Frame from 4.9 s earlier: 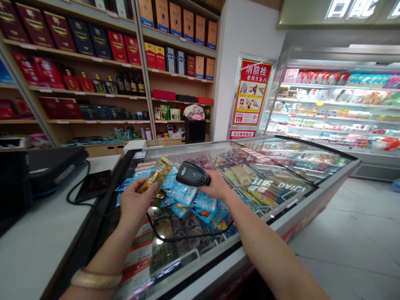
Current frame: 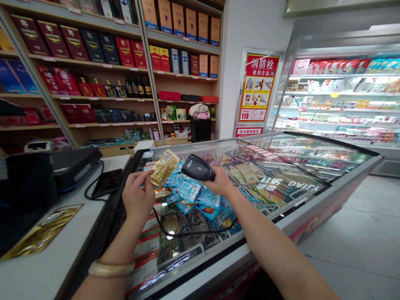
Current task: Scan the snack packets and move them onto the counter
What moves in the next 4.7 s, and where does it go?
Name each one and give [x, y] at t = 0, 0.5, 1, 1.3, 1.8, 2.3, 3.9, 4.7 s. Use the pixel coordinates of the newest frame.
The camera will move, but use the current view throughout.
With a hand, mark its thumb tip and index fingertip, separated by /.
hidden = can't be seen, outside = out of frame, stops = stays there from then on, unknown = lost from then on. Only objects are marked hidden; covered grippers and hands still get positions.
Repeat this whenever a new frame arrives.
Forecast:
gold foil snack packet: [164, 167] [65, 223] [69, 227] [72, 229] stops
blue snack packet: [188, 189] [188, 189] [188, 189] [188, 189] [189, 193] [183, 200] [157, 173] [50, 219]
left hand: [147, 176]/[153, 171] [44, 232]/[55, 226] unknown
right hand: [202, 181]/[200, 174] [201, 182]/[199, 175] [202, 182]/[200, 175] [204, 180]/[202, 174] [205, 177]/[204, 171] [206, 178]/[205, 174] [200, 187]/[199, 183] [203, 184]/[198, 177]

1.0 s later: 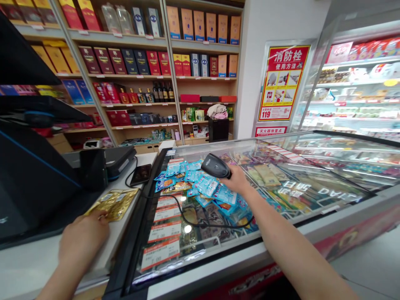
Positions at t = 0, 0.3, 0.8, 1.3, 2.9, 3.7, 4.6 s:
blue snack packet: [207, 185] [207, 185] [207, 187] [201, 193] [181, 166] [107, 196] [109, 197]

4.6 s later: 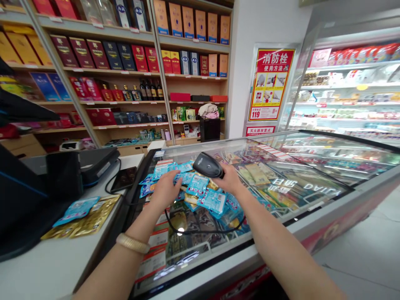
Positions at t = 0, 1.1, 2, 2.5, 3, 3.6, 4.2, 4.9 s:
black handheld barcode scanner: [208, 167] [200, 176] [198, 181] [198, 180] [203, 175] [206, 169] [208, 166] [205, 172]
blue snack packet: [184, 178] [162, 177] [159, 176] [159, 176] [110, 185] [105, 195] [102, 204] [102, 204]
blue snack packet: [198, 185] [198, 185] [198, 185] [198, 185] [198, 185] [198, 185] [200, 183] [159, 173]
left hand: [181, 179]/[181, 173] [170, 179]/[169, 178] [167, 179]/[167, 178] [166, 180]/[166, 179] [116, 187]/[109, 188] [116, 192]/[106, 187] [200, 187]/[193, 188] [175, 177]/[171, 177]
right hand: [211, 178]/[211, 174] [207, 186]/[204, 182] [204, 191]/[203, 187] [204, 190]/[202, 185] [207, 185]/[204, 179] [211, 181]/[207, 175] [212, 177]/[211, 173] [208, 184]/[205, 179]

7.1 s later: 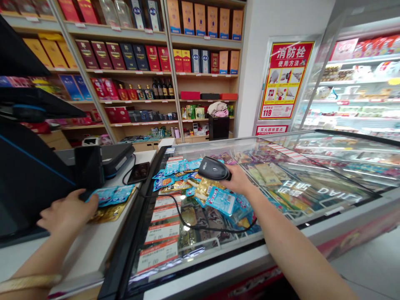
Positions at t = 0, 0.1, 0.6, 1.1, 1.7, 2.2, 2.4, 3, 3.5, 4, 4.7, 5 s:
black handheld barcode scanner: [214, 170] [214, 168] [222, 160] [224, 160] [215, 170] [212, 173] [211, 173] [215, 168] [217, 165] [219, 163] [218, 165] [215, 170]
blue snack packet: [221, 201] [221, 201] [221, 201] [221, 202] [176, 170] [178, 169] [178, 170] [127, 182] [124, 191] stops
gold foil snack packet: [204, 190] [204, 190] [204, 190] [204, 190] [204, 190] [204, 190] [204, 190] [204, 190] [204, 190] [204, 190] [198, 187] [179, 172]
left hand: [97, 191]/[86, 193] [100, 185]/[87, 185] [214, 199]/[211, 181] [214, 205]/[211, 199] [188, 174]/[183, 172] [189, 175]/[184, 174] [189, 176]/[183, 175] [129, 182]/[121, 179] [122, 187]/[113, 185] [203, 188]/[196, 187] [195, 187]/[190, 190] [176, 174]/[170, 179]
right hand: [218, 182]/[214, 175] [219, 181]/[215, 174] [225, 173]/[224, 167] [226, 171]/[226, 168] [218, 181]/[215, 177] [217, 185]/[214, 180] [218, 184]/[214, 180] [219, 180]/[213, 172] [221, 177]/[219, 172] [223, 174]/[222, 170] [222, 176]/[220, 172] [220, 181]/[215, 175]

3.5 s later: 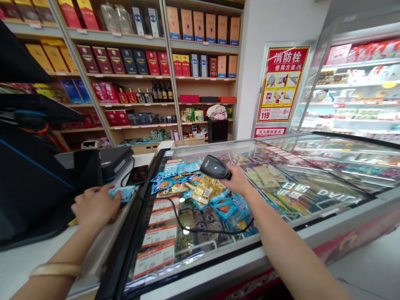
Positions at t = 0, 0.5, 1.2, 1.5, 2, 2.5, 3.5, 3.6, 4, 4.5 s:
black handheld barcode scanner: [215, 167] [217, 166] [216, 168] [213, 173] [209, 179] [209, 178] [211, 174] [212, 173] [216, 168] [220, 162]
gold foil snack packet: [204, 190] [204, 190] [196, 190] [177, 175] [177, 174] [176, 174] [119, 190] [118, 190] stops
gold foil snack packet: [215, 189] [215, 189] [215, 189] [215, 189] [215, 189] [215, 189] [215, 189] [215, 189] [215, 189] [202, 195]
left hand: [121, 190]/[112, 188] [201, 190]/[194, 189] [193, 189]/[188, 193] [174, 176]/[168, 182] [172, 177]/[167, 181] [171, 177]/[167, 181] [117, 193]/[111, 188] unknown
right hand: [219, 179]/[217, 175] [221, 177]/[219, 172] [220, 179]/[217, 174] [218, 184]/[213, 178] [216, 188]/[213, 185] [217, 187]/[212, 183] [217, 185]/[213, 180] [218, 184]/[213, 179] [221, 178]/[218, 173] [223, 174]/[222, 169]

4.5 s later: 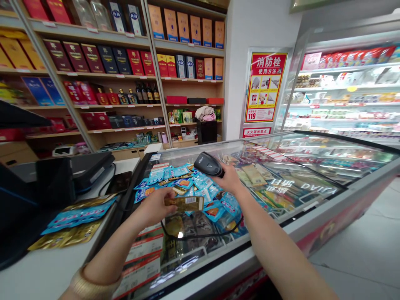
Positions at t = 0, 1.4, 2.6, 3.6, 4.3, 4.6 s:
black handheld barcode scanner: [208, 165] [198, 177] [203, 176] [202, 175] [201, 174] [196, 180]
gold foil snack packet: [186, 203] [167, 178] [57, 249] [51, 251] stops
blue snack packet: hidden hidden [144, 195] [147, 191] [152, 180] [162, 180]
left hand: [179, 207]/[171, 202] [171, 188]/[163, 190] [31, 252]/[4, 262] [142, 199]/[144, 196] [146, 184]/[146, 186] [164, 187]/[156, 190]
right hand: [211, 177]/[210, 171] [205, 188]/[202, 184] [208, 185]/[203, 179] [207, 185]/[203, 180] [206, 185]/[202, 179] [204, 191]/[201, 186]

